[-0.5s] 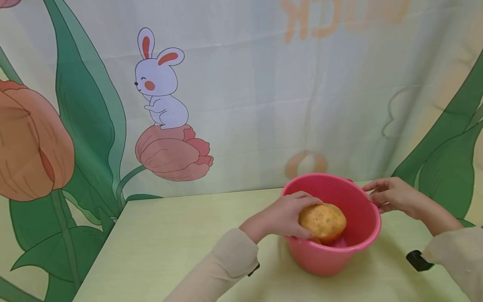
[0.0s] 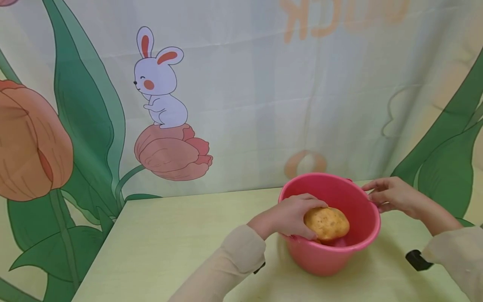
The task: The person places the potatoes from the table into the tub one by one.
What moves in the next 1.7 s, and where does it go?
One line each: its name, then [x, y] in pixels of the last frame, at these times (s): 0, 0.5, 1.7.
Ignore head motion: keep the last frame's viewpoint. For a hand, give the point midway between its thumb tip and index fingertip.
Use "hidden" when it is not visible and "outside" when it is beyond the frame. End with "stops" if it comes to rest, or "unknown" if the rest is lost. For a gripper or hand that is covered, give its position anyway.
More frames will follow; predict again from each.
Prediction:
left hand: [317, 217] [323, 220] [325, 226]

